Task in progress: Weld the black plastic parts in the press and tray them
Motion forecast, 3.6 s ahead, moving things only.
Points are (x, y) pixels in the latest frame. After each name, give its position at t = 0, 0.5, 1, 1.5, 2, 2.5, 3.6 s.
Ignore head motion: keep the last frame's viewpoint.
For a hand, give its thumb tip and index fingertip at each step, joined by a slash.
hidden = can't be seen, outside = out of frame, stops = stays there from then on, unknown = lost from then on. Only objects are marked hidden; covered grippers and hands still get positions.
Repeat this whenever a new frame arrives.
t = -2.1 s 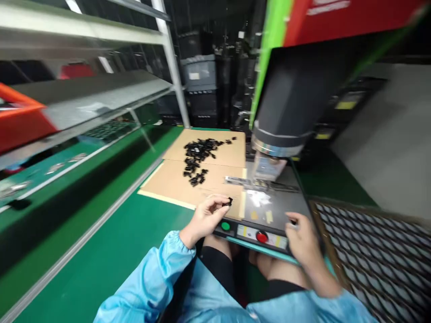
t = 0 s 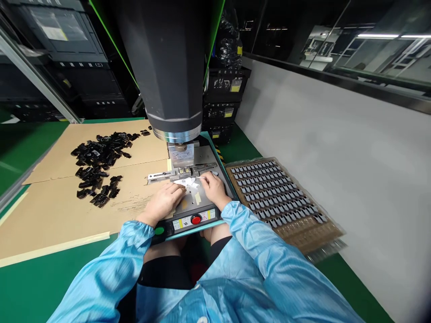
small white insert: (198, 180) (190, 175) (183, 170) hidden hidden hidden hidden
black plastic shell: hidden hidden hidden hidden (130, 202) (179, 179) (188, 170)
black plastic shell: hidden hidden hidden (114, 198) (121, 206) (141, 197) (182, 171)
left hand: (183, 195)/(187, 193) (182, 176)/(186, 173) (175, 183)/(177, 175) (116, 201)/(116, 194) (119, 204)/(117, 201) (140, 202)/(142, 197) (162, 220)/(163, 199)
right hand: (202, 179)/(200, 179) (188, 172)/(186, 171) (188, 178)/(185, 168) (150, 190)/(145, 180) (134, 202)/(128, 197) (181, 183)/(174, 177) (224, 205)/(217, 189)

